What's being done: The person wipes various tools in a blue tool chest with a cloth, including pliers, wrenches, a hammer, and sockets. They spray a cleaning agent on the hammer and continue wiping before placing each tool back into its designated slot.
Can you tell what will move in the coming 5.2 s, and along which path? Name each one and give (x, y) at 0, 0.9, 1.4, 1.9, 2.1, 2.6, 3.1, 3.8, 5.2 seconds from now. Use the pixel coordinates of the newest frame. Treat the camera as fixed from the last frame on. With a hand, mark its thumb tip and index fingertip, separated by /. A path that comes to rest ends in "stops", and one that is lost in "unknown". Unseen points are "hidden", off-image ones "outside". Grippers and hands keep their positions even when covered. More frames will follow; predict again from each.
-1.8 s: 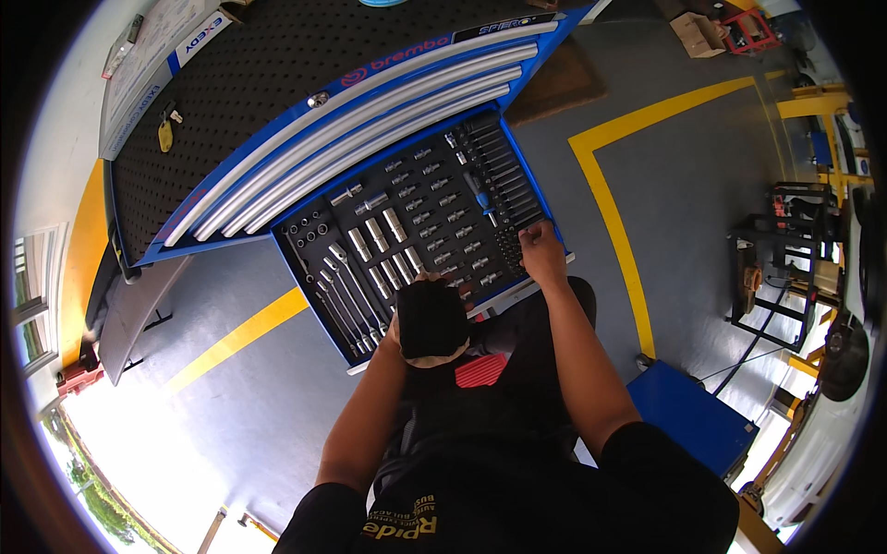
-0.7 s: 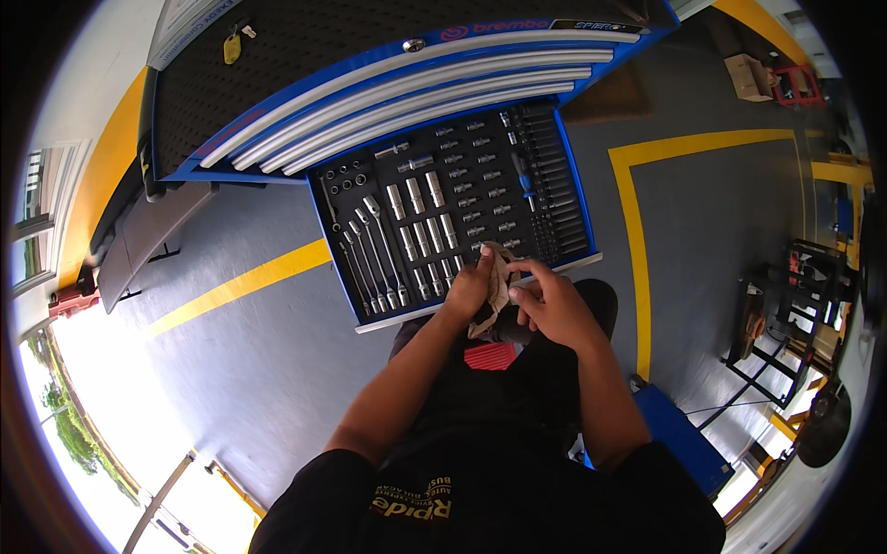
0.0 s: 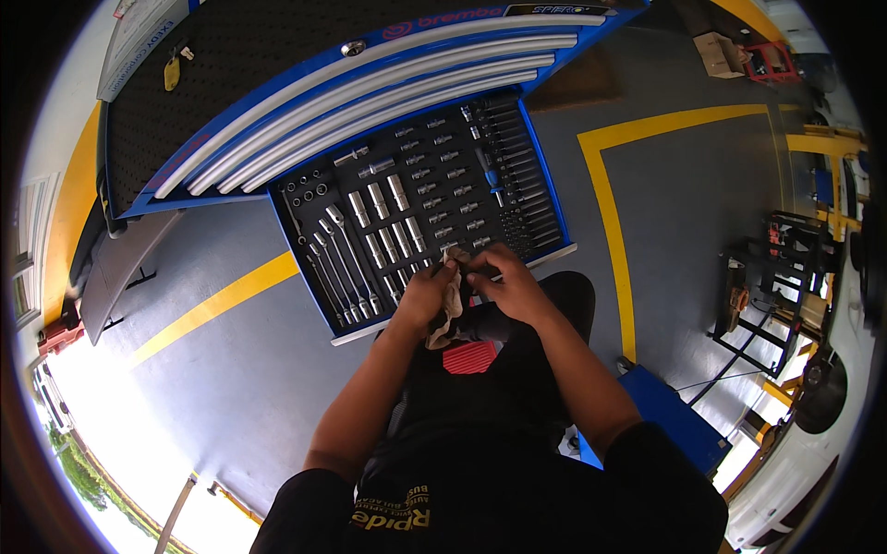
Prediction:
black and beige cloth: (450, 298) (407, 305) (408, 310) (421, 241) (458, 262) (434, 271) (429, 296) (430, 291) (420, 288)
black deep socket: hidden hidden hidden (460, 199) hidden hidden hidden (439, 281) hidden
left hand: (454, 264)/(458, 270) (404, 276)/(412, 275) (402, 284)/(410, 281) (386, 215)/(434, 211) (459, 236)/(451, 237) (435, 251)/(432, 246) (434, 267)/(433, 277) (423, 258)/(441, 268) (406, 264)/(422, 262)
right hand: (471, 281)/(474, 268) (522, 111)/(530, 111) (482, 105)/(524, 90) (461, 226)/(471, 167) (456, 268)/(460, 214) (429, 311)/(438, 237) (421, 318)/(442, 256) (429, 310)/(436, 244) (430, 268)/(434, 250)

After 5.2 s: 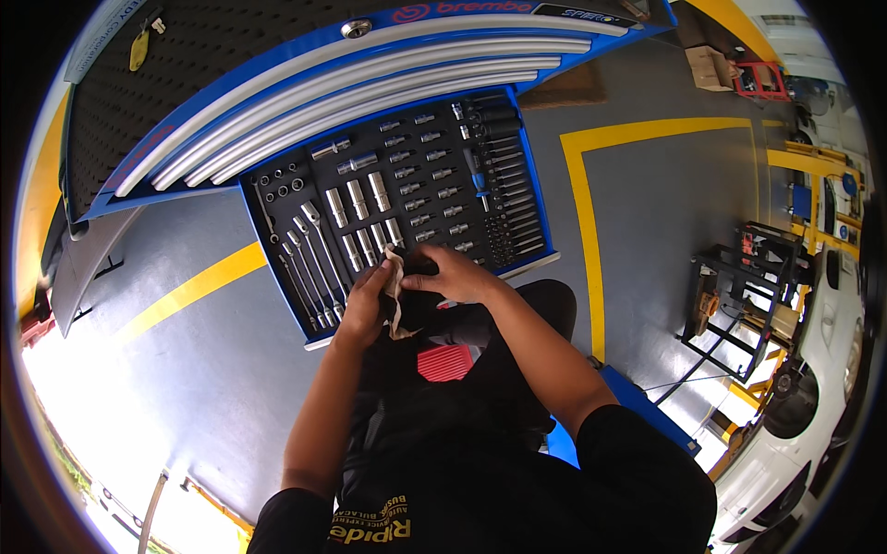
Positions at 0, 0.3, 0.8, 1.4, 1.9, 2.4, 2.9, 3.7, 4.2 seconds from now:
black and beige cloth: (399, 294) (449, 199) (435, 146) (448, 254) (405, 299) (394, 117) (408, 208) (427, 261) (370, 233)
left hand: (385, 268)/(401, 266) (373, 280)/(386, 274) (354, 277)/(365, 270) (375, 286)/(384, 276) (377, 274)/(402, 269) (405, 137)/(397, 103) (425, 234)/(429, 204) (429, 282)/(430, 259) (376, 251)/(373, 228)
right hand: (411, 274)/(415, 253) (443, 186)/(464, 153) (417, 141)/(424, 123) (447, 248)/(456, 231) (412, 287)/(402, 277) (489, 236)/(500, 223) stops

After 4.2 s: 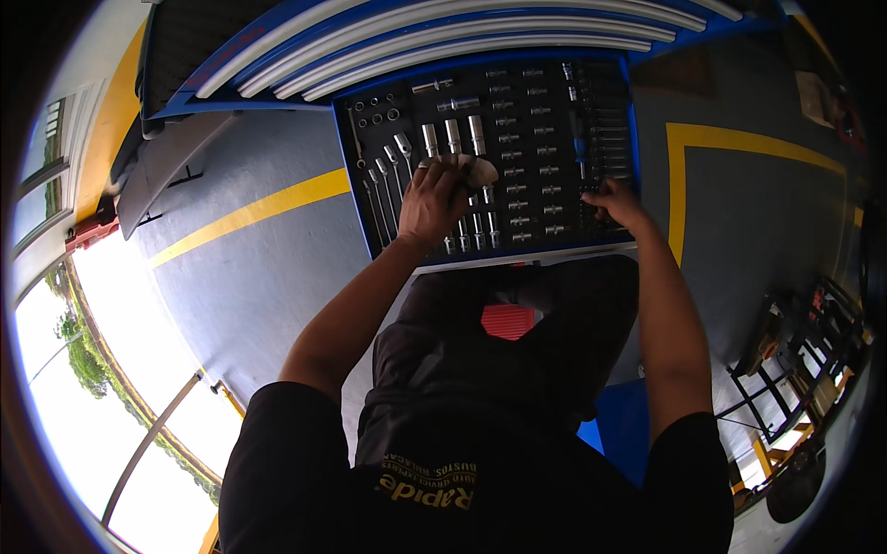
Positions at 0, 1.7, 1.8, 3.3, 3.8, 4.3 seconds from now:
black and beige cloth: (460, 175) (397, 173) (400, 177) (404, 233) (364, 123) (378, 170)
left hand: (464, 194)/(465, 170) (398, 195)/(400, 176) (401, 204)/(403, 186) (400, 237)/(390, 221) (368, 140)/(352, 106) (370, 183)/(370, 154)

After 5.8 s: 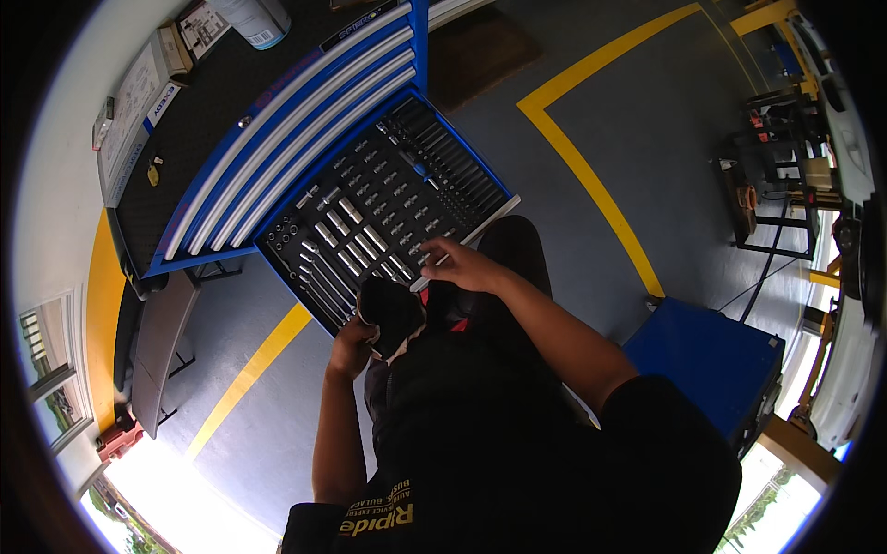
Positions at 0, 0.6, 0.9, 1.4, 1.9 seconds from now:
black and beige cloth: (391, 317) (347, 274) (415, 272) (470, 244) (470, 244)
blue drawer with socket set: (384, 215) (387, 221) (390, 228) (402, 249) (416, 262)
left hand: (372, 328)/(387, 305) (367, 310)/(352, 289) (436, 315)/(425, 290) (408, 306)/(400, 291) (408, 379)/(406, 366)
right hand: (424, 273)/(424, 256) (531, 260)/(527, 260) (545, 293)/(540, 293) (584, 291)/(577, 289) (648, 322)/(638, 317)

